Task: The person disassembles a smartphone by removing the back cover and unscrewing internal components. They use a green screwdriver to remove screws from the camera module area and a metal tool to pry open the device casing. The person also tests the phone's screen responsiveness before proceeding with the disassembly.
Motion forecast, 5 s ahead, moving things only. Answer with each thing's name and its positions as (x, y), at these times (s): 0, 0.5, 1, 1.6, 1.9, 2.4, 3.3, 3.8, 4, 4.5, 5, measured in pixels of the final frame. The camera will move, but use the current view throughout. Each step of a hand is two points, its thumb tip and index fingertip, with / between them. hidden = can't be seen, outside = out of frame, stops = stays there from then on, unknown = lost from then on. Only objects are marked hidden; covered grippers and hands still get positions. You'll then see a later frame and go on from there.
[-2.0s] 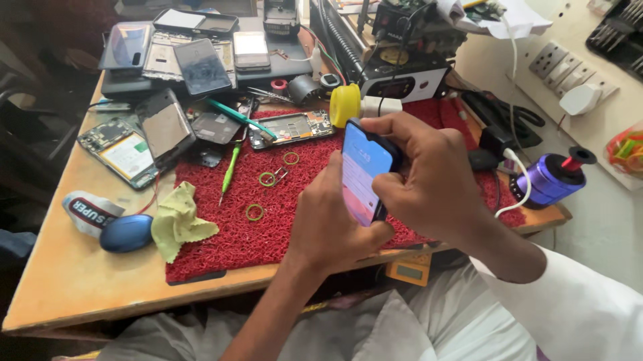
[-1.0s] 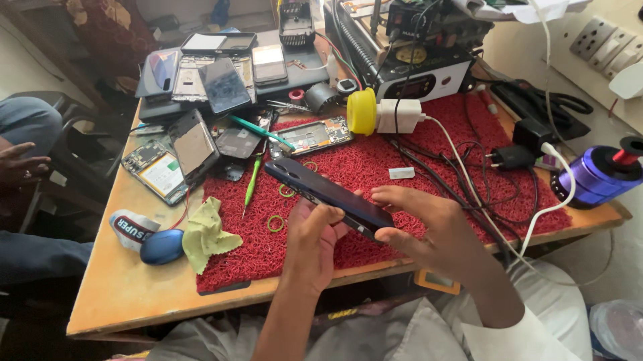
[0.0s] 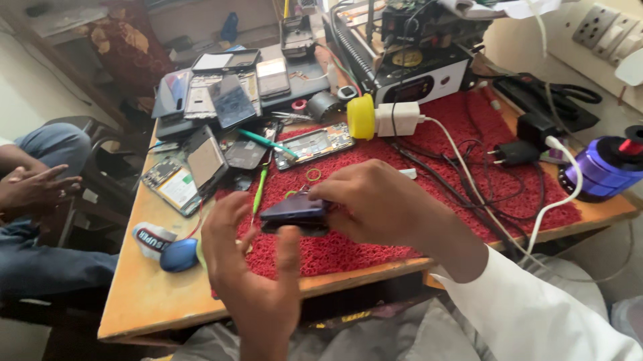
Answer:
smartphone with touchscreen: (295, 219) (266, 183) (285, 167) (283, 163) (293, 198) (306, 224) (309, 214) (311, 210) (315, 202) (324, 197) (319, 199)
dark blue phone back cover: (295, 208) (268, 177) (286, 158) (289, 155) (296, 189) (308, 215) (310, 204) (309, 199) (312, 192) (323, 182) (317, 184)
small flat metal pry blade: (408, 173) (408, 173) (408, 173) (401, 173) (398, 173) (374, 196) (378, 196) (369, 186) hidden hidden hidden
left hand: (291, 232)/(246, 205) (275, 193)/(266, 185) (254, 139)/(247, 141) (262, 141)/(248, 140) (250, 180)/(248, 179) (263, 216)/(266, 230) (274, 202)/(275, 223) (281, 204)/(276, 208) (318, 192)/(294, 203) (343, 198)/(315, 183) (340, 203)/(313, 188)
right hand: (331, 220)/(312, 198) (297, 201)/(285, 181) (337, 194)/(302, 162) (393, 184)/(389, 170) (406, 178)/(402, 174) (381, 201)/(379, 188) (387, 207)/(374, 198) (379, 198)/(371, 188) (375, 196)/(363, 182) (378, 191)/(371, 180) (376, 202)/(356, 179)

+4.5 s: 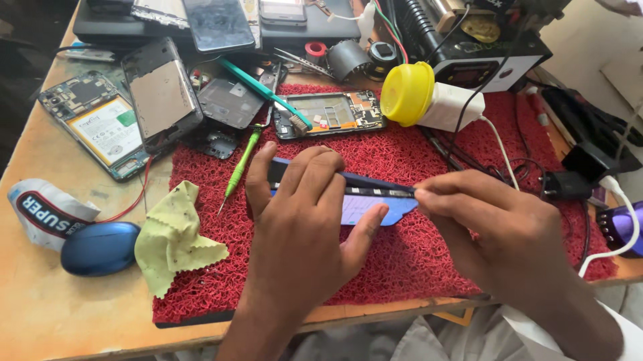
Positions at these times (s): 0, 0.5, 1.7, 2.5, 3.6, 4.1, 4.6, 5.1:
smartphone with touchscreen: (347, 201) (341, 203) (343, 204) (339, 201) (344, 207) (340, 211) (346, 218) (341, 216)
dark blue phone back cover: (350, 178) (342, 179) (346, 184) (340, 181) (347, 187) (343, 191) stops
small flat metal pry blade: hidden hidden hidden hidden (429, 202) (444, 230) stops
left hand: (381, 213)/(341, 177) (373, 218)/(337, 185) (374, 227)/(337, 188) (369, 228)/(331, 187) (385, 227)/(340, 194) (383, 233)/(343, 204) (383, 244)/(349, 207) (374, 233)/(341, 210)
right hand: (426, 211)/(424, 196) (423, 228)/(407, 191) (429, 221)/(425, 203) (426, 205)/(425, 187) (423, 221)/(414, 199) (424, 213)/(394, 196) (421, 232)/(366, 195) (419, 224)/(360, 150)

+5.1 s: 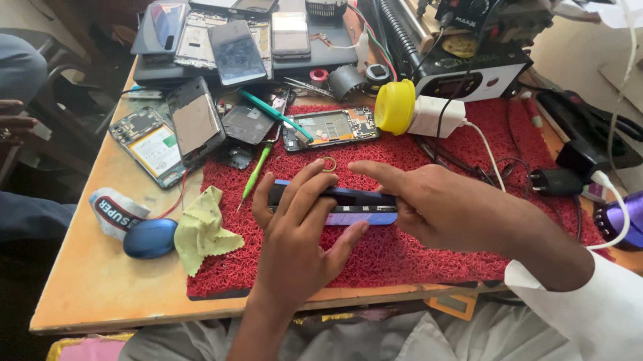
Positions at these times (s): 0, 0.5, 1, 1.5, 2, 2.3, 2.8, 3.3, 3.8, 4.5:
smartphone with touchscreen: (337, 212) (336, 213) (342, 227) (340, 234) (341, 240) (339, 240) (337, 237) (336, 236) (341, 233) (367, 223)
dark blue phone back cover: (339, 194) (336, 201) (342, 215) (338, 217) (342, 224) (340, 224) (338, 220) (338, 218) (342, 220) (373, 215)
left hand: (363, 223)/(336, 206) (364, 229)/(334, 209) (373, 245)/(333, 223) (365, 257)/(336, 238) (351, 243)/(336, 245) (351, 244)/(333, 250) (351, 241)/(335, 244) (351, 234)/(336, 242) (352, 237)/(340, 238) (305, 178)/(328, 185)
right hand: (404, 216)/(350, 158) (400, 217)/(359, 153) (410, 232)/(389, 186) (371, 252)/(350, 206) (413, 262)/(393, 212) (416, 257)/(408, 209) (413, 247)/(416, 225) (411, 244)/(420, 222) (412, 251)/(414, 212) (401, 264)/(392, 201)

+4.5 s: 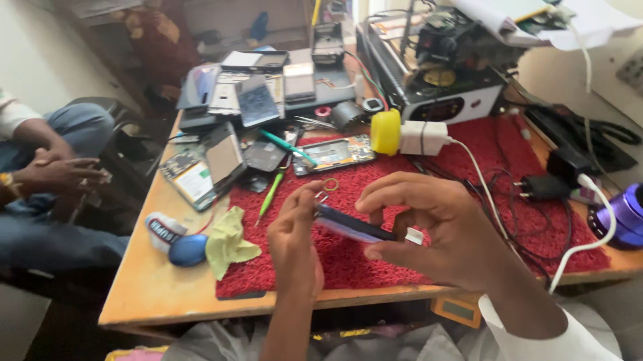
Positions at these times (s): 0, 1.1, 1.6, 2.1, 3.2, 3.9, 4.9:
smartphone with touchscreen: (352, 228) (353, 219) (353, 220) (358, 219) (355, 215) (372, 227) (374, 232)
dark blue phone back cover: (356, 221) (370, 217) (373, 220) (381, 222) (387, 218) (411, 220) (412, 222)
small flat metal pry blade: (414, 236) (414, 236) hidden hidden (432, 197) (432, 211) (430, 212)
left hand: (305, 196)/(325, 201) (369, 265)/(345, 210) (375, 266)/(355, 217) (375, 261)/(355, 215) (379, 256)/(332, 227) (399, 267)/(336, 227) (399, 267)/(335, 237)
right hand: (373, 255)/(361, 206) (365, 235)/(348, 142) (365, 252)/(353, 143) (377, 248)/(361, 152) (428, 211)/(431, 194) (424, 217)/(430, 204) (419, 215)/(427, 205)

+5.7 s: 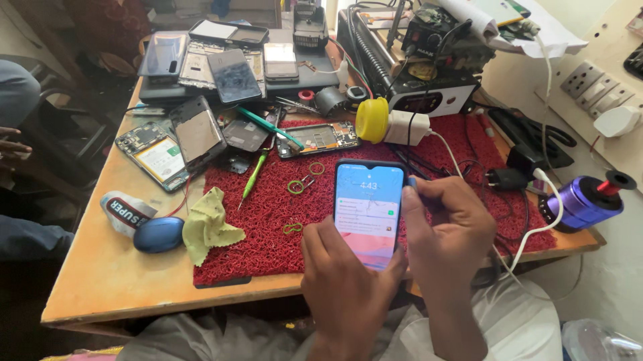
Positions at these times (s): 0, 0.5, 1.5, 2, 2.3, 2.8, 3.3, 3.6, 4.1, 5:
smartphone with touchscreen: (367, 216) (373, 227) (367, 215) (366, 215) (363, 215) (358, 213) (356, 212) (355, 211) (354, 210) (363, 219)
dark blue phone back cover: hidden hidden hidden (386, 247) (379, 247) (377, 241) (377, 241) (376, 239) (374, 238) (386, 228)
small flat metal pry blade: (412, 183) (411, 189) (397, 180) (391, 176) (391, 179) (389, 174) (387, 171) (387, 168) (386, 166) hidden
left hand: (398, 252)/(336, 227) (414, 264)/(347, 244) (395, 241)/(346, 220) (389, 233)/(347, 221) (386, 230)/(342, 222) (382, 226)/(338, 221) (380, 222)/(337, 217) (379, 221)/(335, 217) (376, 220)/(335, 216) (382, 247)/(353, 239)
right hand: (409, 187)/(411, 188) (407, 193)/(413, 193) (393, 168)/(395, 176) (392, 167)/(390, 174) (390, 168)/(388, 174) (391, 164)/(389, 169) (390, 161)/(390, 167) (389, 160)/(391, 168) (390, 157)/(390, 164) (401, 197)/(368, 153)

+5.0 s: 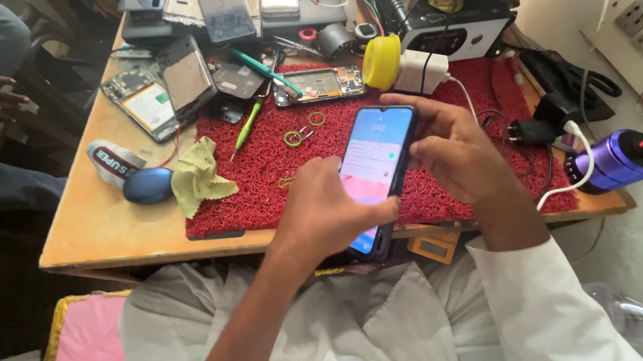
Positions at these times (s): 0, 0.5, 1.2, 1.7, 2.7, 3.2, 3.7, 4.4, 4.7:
smartphone with touchscreen: (372, 175) (372, 150) (362, 168) (359, 167) (356, 166) (356, 161) (363, 147) (356, 147) (357, 143)
dark blue phone back cover: (397, 186) (397, 164) (381, 177) (381, 177) (375, 182) (377, 171) (389, 152) (394, 145) (404, 140)
left hand: (391, 205)/(360, 197) (378, 198)/(337, 148) (369, 195)/(335, 166) (368, 193)/(335, 165) (364, 190)/(332, 172) (368, 186)/(348, 173) (383, 174)/(367, 153) (388, 173)/(365, 145) (394, 176)/(358, 144)
right hand: (415, 150)/(380, 101) (415, 140)/(392, 99) (397, 140)/(374, 123) (397, 140)/(375, 125) (413, 145)/(379, 123) (411, 125)/(389, 97) (404, 168)/(392, 118) (402, 180)/(408, 133) (411, 175)/(427, 121)

